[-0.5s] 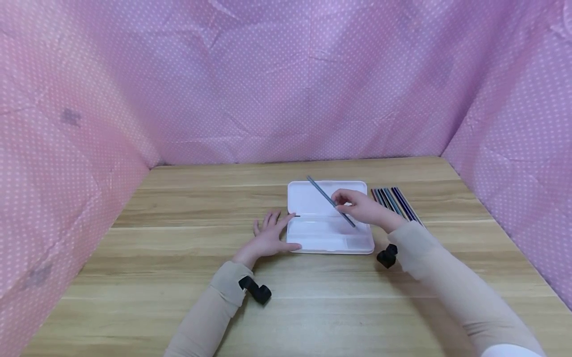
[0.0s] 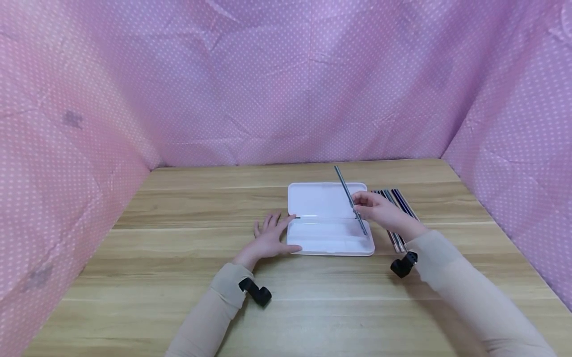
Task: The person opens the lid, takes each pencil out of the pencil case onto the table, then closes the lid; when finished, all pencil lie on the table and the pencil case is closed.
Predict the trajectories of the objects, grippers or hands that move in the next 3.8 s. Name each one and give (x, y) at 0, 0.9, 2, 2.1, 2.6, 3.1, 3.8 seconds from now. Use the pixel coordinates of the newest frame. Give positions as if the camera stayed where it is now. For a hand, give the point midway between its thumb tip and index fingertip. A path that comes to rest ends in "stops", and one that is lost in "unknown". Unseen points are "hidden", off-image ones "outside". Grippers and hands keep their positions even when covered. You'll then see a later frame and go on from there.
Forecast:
gray-green pencil: (351, 200) (411, 201) (427, 216) (426, 217) (422, 218) stops
right hand: (352, 207) (411, 201) (427, 216) (426, 217) (423, 217) (422, 215) (391, 202)

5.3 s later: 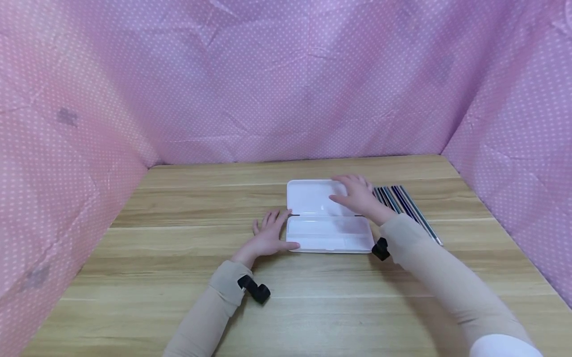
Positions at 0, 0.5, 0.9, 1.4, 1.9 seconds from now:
white plastic pencil case: (328, 216) (328, 220) (328, 233) stops
left hand: (293, 229) (286, 225) (286, 225) (289, 231) (305, 235)
right hand: (331, 187) (333, 197) (335, 221) (334, 239) (333, 240)

